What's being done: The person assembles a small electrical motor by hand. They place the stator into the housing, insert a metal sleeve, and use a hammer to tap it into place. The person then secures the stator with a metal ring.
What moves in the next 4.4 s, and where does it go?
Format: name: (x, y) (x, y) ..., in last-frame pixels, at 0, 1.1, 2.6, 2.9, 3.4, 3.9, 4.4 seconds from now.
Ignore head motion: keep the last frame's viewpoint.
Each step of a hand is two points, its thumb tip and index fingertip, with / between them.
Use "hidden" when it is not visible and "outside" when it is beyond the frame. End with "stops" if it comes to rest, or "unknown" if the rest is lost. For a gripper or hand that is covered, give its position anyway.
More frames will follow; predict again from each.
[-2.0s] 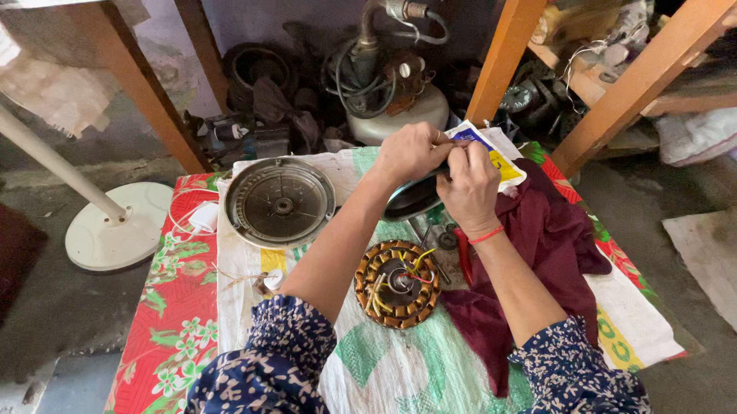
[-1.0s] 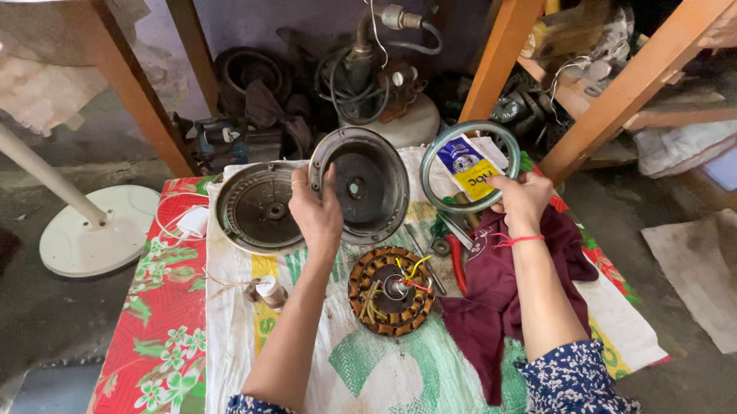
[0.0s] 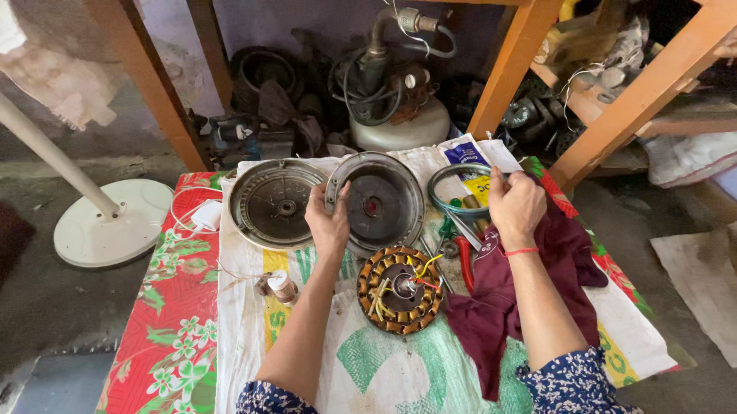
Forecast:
beige round motor housing cover: (377, 202) (375, 207) (413, 193) (408, 184) (399, 181) (409, 175) (419, 187)
copper-wound stator with shaft and wires: (400, 289) (394, 296) (401, 307) (396, 311) (390, 280) stops
left hand: (344, 189)/(337, 187) (340, 190)/(332, 188) (379, 192)/(371, 177) (375, 188)/(366, 172) (367, 185)/(356, 172) (370, 186)/(359, 176) (378, 203)/(373, 182)
right hand: (493, 169)/(506, 192) (410, 294)/(388, 288) (401, 246)/(394, 257) (393, 261)/(388, 267) (401, 254)/(398, 256) (408, 226)/(391, 233) (404, 212)/(403, 222)

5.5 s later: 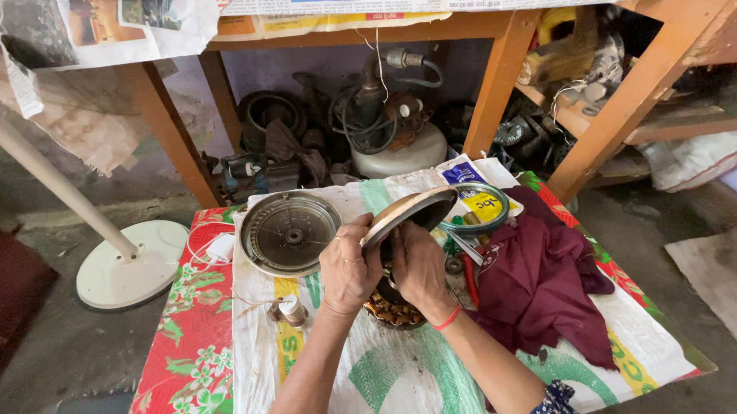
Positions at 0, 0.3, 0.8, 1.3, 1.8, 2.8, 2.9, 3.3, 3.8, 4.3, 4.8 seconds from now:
beige round motor housing cover: (410, 214) (408, 212) (408, 213) (412, 215) (420, 223) (425, 227) (422, 226) (420, 227) (424, 234) (423, 236) (407, 248)
left hand: (371, 238)/(365, 228) (369, 239)/(362, 228) (369, 237)/(362, 227) (372, 237)/(366, 230) (385, 247)/(382, 234) (387, 253)/(384, 237) (385, 249)/(383, 235) (382, 249)/(381, 235) (388, 256)/(392, 243) (394, 261)/(395, 248) (387, 269)/(377, 234)
right hand: (397, 234)/(396, 231) (401, 232)/(401, 233) (401, 235)/(400, 230) (403, 239)/(398, 231) (406, 238)/(410, 224) (405, 240)/(407, 230) (405, 242)/(409, 231) (406, 251)/(401, 243) (404, 244)/(412, 239) (467, 216)/(451, 227) (447, 218)/(432, 221)

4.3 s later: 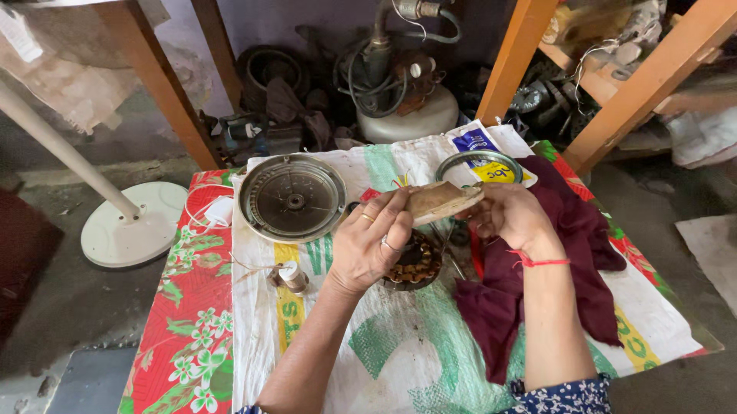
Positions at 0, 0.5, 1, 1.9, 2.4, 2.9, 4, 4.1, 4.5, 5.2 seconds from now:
beige round motor housing cover: (435, 202) (417, 214) (414, 219) (415, 224) (414, 224) (415, 225) (410, 240) stops
left hand: (405, 226)/(407, 212) (396, 234)/(388, 197) (411, 251)/(360, 179) (410, 251)/(368, 187) (412, 254)/(367, 186) (416, 256)/(365, 192) (388, 241)/(367, 211) (388, 241)/(366, 211) (389, 242)/(365, 209) (380, 249)/(349, 209)
right hand: (483, 183)/(464, 195) (461, 185)/(444, 187) (460, 195)/(449, 195) (458, 197)/(453, 204) (457, 202)/(461, 217) (456, 201)/(441, 194) (428, 194)/(436, 195) (447, 176)/(448, 183) (438, 205)/(438, 212) (433, 207)/(438, 210)

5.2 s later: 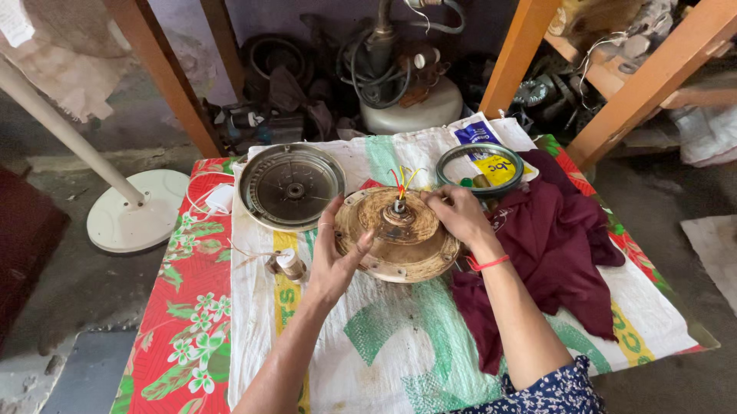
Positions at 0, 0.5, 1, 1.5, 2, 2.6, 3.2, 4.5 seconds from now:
beige round motor housing cover: (400, 232) (398, 244) (397, 247) stops
left hand: (371, 238)/(342, 198) (353, 227)/(338, 212) (352, 230)/(338, 218) (355, 229)/(336, 221) (358, 229)/(349, 226) (352, 222)/(346, 225) (367, 224)/(349, 223) (376, 229)/(369, 212)
right hand: (426, 198)/(432, 201) (421, 205)/(433, 208) (420, 206)/(430, 209) (416, 208)/(430, 208) (419, 211)/(427, 202) (416, 205)/(423, 211) (414, 207)/(421, 205) (417, 213)/(417, 198)

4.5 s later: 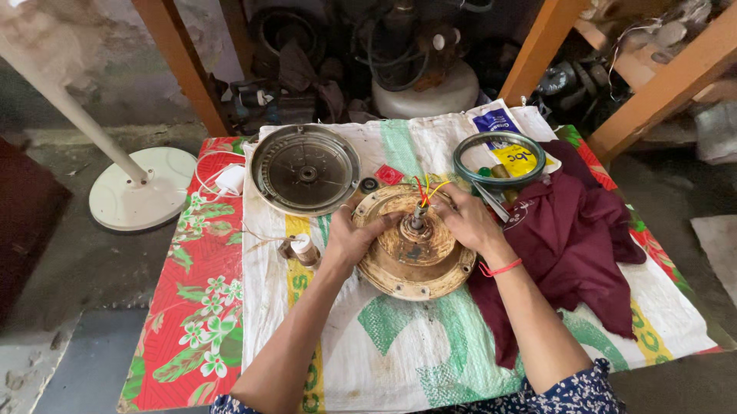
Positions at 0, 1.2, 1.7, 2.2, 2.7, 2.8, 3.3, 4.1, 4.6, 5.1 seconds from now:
left hand: (391, 217)/(383, 199) (388, 218)/(369, 204) (391, 217)/(369, 202) (380, 205)/(371, 203) (353, 201)/(362, 197) (356, 203)/(367, 205) (359, 207)/(366, 207) stops
right hand: (433, 202)/(433, 186) (425, 202)/(425, 197) (427, 204)/(427, 198) (420, 252)/(403, 214) (410, 244)/(408, 213) (407, 239)/(410, 212) (416, 244)/(406, 216) (491, 246)/(501, 241) (508, 293)/(515, 277) (464, 340)/(462, 339)

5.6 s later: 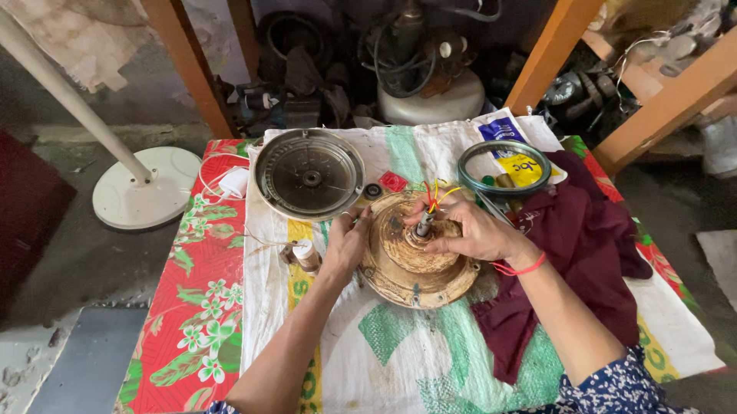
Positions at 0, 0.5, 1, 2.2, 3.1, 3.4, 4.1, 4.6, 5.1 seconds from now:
left hand: (367, 214)/(374, 214) (369, 212)/(377, 219) (372, 213)/(377, 220) (372, 213)/(378, 212) (396, 234)/(373, 200) (396, 233)/(371, 198) (398, 237)/(366, 202) (399, 245)/(371, 212) (400, 250)/(376, 206)
right hand: (426, 256)/(412, 228) (419, 259)/(420, 226) (431, 255)/(413, 220) (430, 250)/(413, 226) (427, 248)/(425, 214) (421, 253)/(413, 221) (449, 244)/(431, 198) stops

